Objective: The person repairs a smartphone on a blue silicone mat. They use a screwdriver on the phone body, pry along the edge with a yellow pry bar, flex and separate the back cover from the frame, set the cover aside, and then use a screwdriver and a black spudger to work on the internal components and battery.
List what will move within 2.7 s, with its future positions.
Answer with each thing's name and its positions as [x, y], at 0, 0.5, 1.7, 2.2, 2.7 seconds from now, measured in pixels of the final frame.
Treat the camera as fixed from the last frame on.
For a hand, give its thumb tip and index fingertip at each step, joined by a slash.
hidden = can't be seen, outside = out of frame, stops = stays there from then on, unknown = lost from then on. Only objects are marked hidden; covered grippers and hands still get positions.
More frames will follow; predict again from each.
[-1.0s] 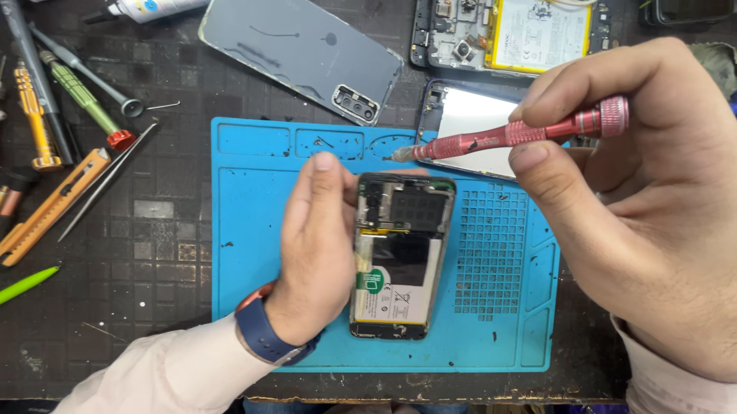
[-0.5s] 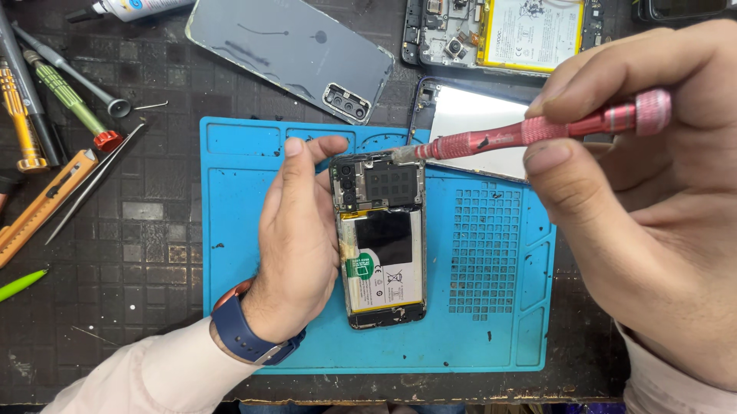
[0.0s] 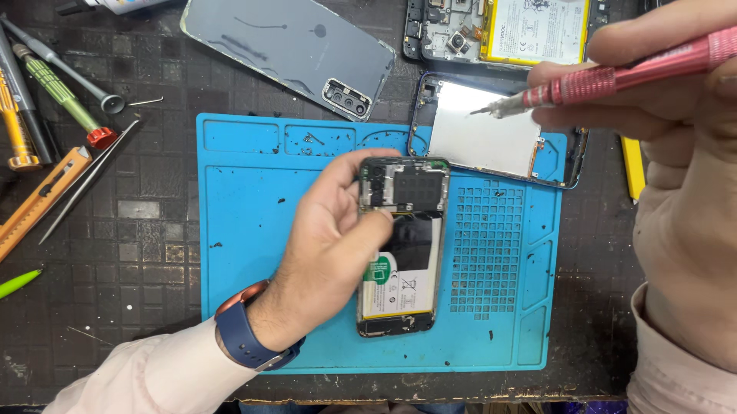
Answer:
opened smartphone with exposed battery: [401, 247] [413, 259] stops
red precision screwdriver: [605, 82] [585, 105] [441, 211] [464, 199] [506, 124]
black motherboard cover plate: [405, 186] [420, 203] [413, 194] [417, 192] [441, 153]
left hand: [388, 212]/[399, 155] [411, 251]/[416, 174] [405, 237]/[410, 164] [409, 238]/[414, 157] [407, 242]/[409, 176]
right hand: [730, 56]/[599, 63] [550, 124]/[574, 89] [440, 228]/[444, 198] [463, 212]/[468, 183] [475, 130]/[492, 115]

